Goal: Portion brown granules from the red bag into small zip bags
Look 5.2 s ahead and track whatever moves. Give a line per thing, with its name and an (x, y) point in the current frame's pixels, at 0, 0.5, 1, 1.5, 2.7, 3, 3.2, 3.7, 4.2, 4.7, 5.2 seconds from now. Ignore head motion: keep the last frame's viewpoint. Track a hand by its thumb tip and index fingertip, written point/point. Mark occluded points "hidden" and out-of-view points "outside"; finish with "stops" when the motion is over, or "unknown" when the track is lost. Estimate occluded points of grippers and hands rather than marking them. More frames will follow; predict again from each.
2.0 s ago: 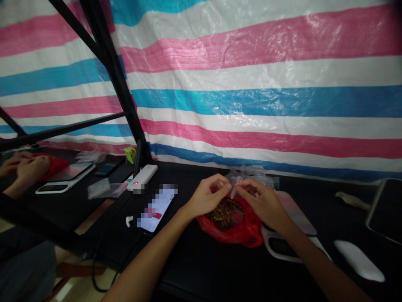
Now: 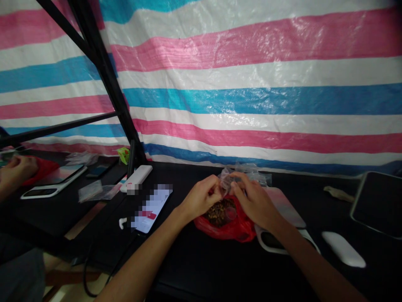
red plastic bag of brown granules: (224, 220) (224, 220) (224, 220) (224, 220) (223, 211) (220, 212) (217, 210) (217, 215) (214, 220) (217, 218) (214, 217)
small clear zip bag: (225, 184) (223, 186) (226, 190) (225, 187) (205, 171) stops
small clear plastic scoop cup: (231, 213) (231, 213) (231, 213) (231, 213) (232, 206) (236, 205) hidden hidden hidden hidden hidden
left hand: (221, 193)/(218, 196) (219, 194)/(217, 187) (226, 213)/(229, 186) (227, 206)/(229, 185) (209, 206)/(204, 187) (198, 204)/(195, 188) (193, 197)/(188, 187) (196, 211)/(205, 196) (185, 225)/(196, 216) (194, 226)/(204, 201) (198, 222)/(205, 204)
right hand: (233, 184)/(228, 178) (226, 191)/(225, 181) (229, 189)/(230, 178) (233, 189)/(232, 176) (243, 188)/(236, 193) (246, 208)/(227, 193) (252, 190)/(239, 195) (245, 203)/(224, 199) (233, 227)/(228, 220) (234, 214)/(233, 211) (235, 209)/(227, 203)

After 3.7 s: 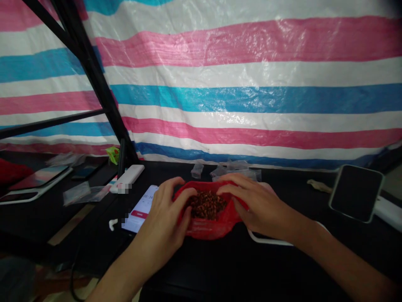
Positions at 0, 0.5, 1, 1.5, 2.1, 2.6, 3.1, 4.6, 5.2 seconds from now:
small clear zip bag: hidden hidden hidden hidden (237, 175) (204, 164) (203, 186) (200, 184) (202, 186)
small clear plastic scoop cup: hidden hidden hidden hidden (222, 205) (222, 205) (222, 200) (212, 182) (208, 183)
left hand: (188, 208)/(197, 193) (178, 223)/(189, 214) (187, 224)/(197, 199) (191, 219)/(198, 201) (198, 169)/(204, 170) (207, 154)/(210, 154) (210, 198)/(208, 192) (206, 184)/(206, 179) (209, 192)/(210, 180)
right hand: (235, 198)/(216, 196) (225, 222)/(220, 216) (225, 210)/(225, 206) (227, 205)/(219, 200) (246, 176)/(241, 171) (212, 182)/(210, 175) (227, 201)/(224, 204) (216, 188)/(213, 178) (211, 190)/(207, 182)

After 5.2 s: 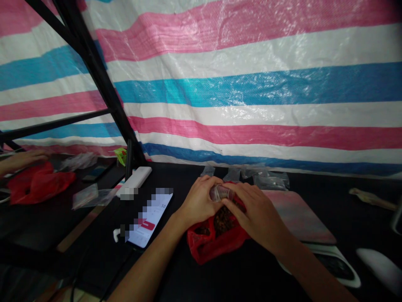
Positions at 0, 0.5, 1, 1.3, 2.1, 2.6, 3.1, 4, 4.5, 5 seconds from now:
small clear zip bag: (215, 194) (215, 195) (211, 189) (209, 191) (206, 186) (210, 193) (209, 190) (209, 190) (208, 188) (207, 185)
small clear plastic scoop cup: (223, 193) (219, 196) (230, 184) (236, 203) (225, 202) (231, 197) (228, 203) (233, 207) (230, 207) (232, 211)
left hand: (223, 200)/(224, 187) (228, 202)/(224, 197) (225, 196)/(218, 192) (220, 200)/(212, 194) (218, 197)/(213, 190) (219, 205)/(216, 198) (217, 199)/(214, 194) (221, 202)/(214, 196) (221, 196)/(215, 193) (217, 191)/(214, 190)
right hand: (225, 200)/(221, 189) (227, 200)/(218, 192) (236, 192)/(233, 181) (245, 202)/(235, 199) (230, 208)/(223, 198) (236, 204)/(229, 194) (234, 208)/(227, 200) (244, 212)/(231, 203) (238, 214)/(229, 208) (245, 224)/(234, 216)

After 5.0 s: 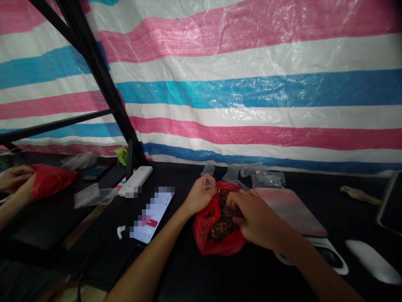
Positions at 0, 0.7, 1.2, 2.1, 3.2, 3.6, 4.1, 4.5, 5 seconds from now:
red plastic bag of brown granules: (219, 220) (219, 221) (220, 222) (219, 229) (222, 225) (222, 226) stops
small clear zip bag: (208, 183) (206, 183) (204, 177) (216, 192) (209, 184) (210, 182) (217, 191) (216, 189) (207, 180)
small clear plastic scoop cup: (232, 207) (227, 205) (231, 199) (222, 191) (231, 205) (230, 203) (225, 191) (226, 185) (232, 208)
left hand: (218, 188)/(214, 187) (220, 185)/(215, 187) (217, 179)/(211, 180) (227, 199)/(226, 193) (217, 192)/(214, 190) (220, 185)/(214, 184) (230, 196)/(226, 192) (230, 194)/(226, 190) (217, 175)/(212, 178)
right hand: (244, 219)/(233, 212) (233, 213)/(227, 207) (229, 204)/(221, 195) (227, 196)/(221, 184) (238, 212)/(223, 204) (236, 209)/(224, 199) (233, 195)/(220, 184) (235, 192)/(223, 178) (240, 212)/(228, 206)

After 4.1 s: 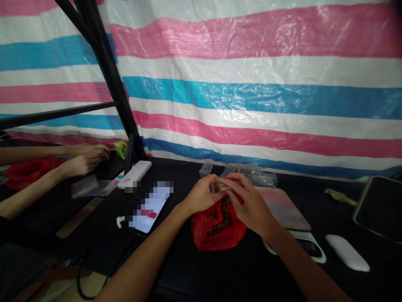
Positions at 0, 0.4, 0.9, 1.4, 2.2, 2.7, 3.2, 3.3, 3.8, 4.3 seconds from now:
red plastic bag of brown granules: (218, 221) (218, 221) (218, 221) (220, 215) (222, 212) (223, 210) (223, 210) (223, 210) (224, 210) hidden
small clear zip bag: (214, 187) (214, 185) (206, 175) (209, 187) (206, 186) (200, 181) (197, 181) (194, 198) (193, 198) hidden
small clear plastic scoop cup: (222, 186) (224, 181) (228, 203) (233, 198) (229, 198) (228, 197) (230, 197) (232, 198) (226, 198) (225, 199)
left hand: (226, 192)/(223, 188) (227, 190)/(223, 186) (216, 172)/(210, 175) (220, 199)/(212, 190) (214, 199)/(210, 189) (206, 190)/(204, 186) (206, 186)/(203, 190) (207, 189)/(203, 195) (208, 187)/(206, 192) unknown
right hand: (230, 190)/(218, 180) (232, 187)/(222, 174) (235, 206)/(225, 201) (234, 199)/(230, 195) (230, 201)/(222, 194) (234, 202)/(224, 192) (236, 202)/(224, 195) (239, 202)/(226, 194) (230, 200)/(221, 193) (226, 201)/(221, 193)

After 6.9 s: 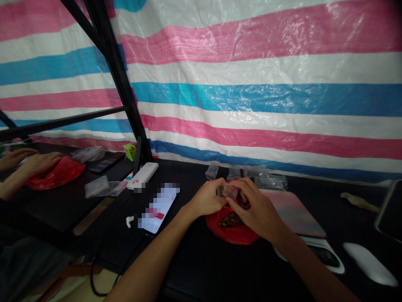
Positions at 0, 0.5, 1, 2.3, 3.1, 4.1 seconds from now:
small clear zip bag: (220, 191) (220, 192) (219, 187) (206, 198) (216, 187) (210, 180)
small clear plastic scoop cup: (230, 192) (228, 192) (240, 188) (237, 201) (235, 184) (241, 195)
left hand: (226, 198)/(226, 195) (228, 199)/(227, 196) (230, 192)/(225, 191) (218, 190)/(218, 187) (224, 190)/(222, 189) (220, 180)/(216, 181)
right hand: (231, 197)/(226, 187) (231, 197)/(224, 187) (241, 193)/(236, 181) (238, 206)/(230, 196) (240, 189)/(235, 179) (247, 198)/(237, 190)

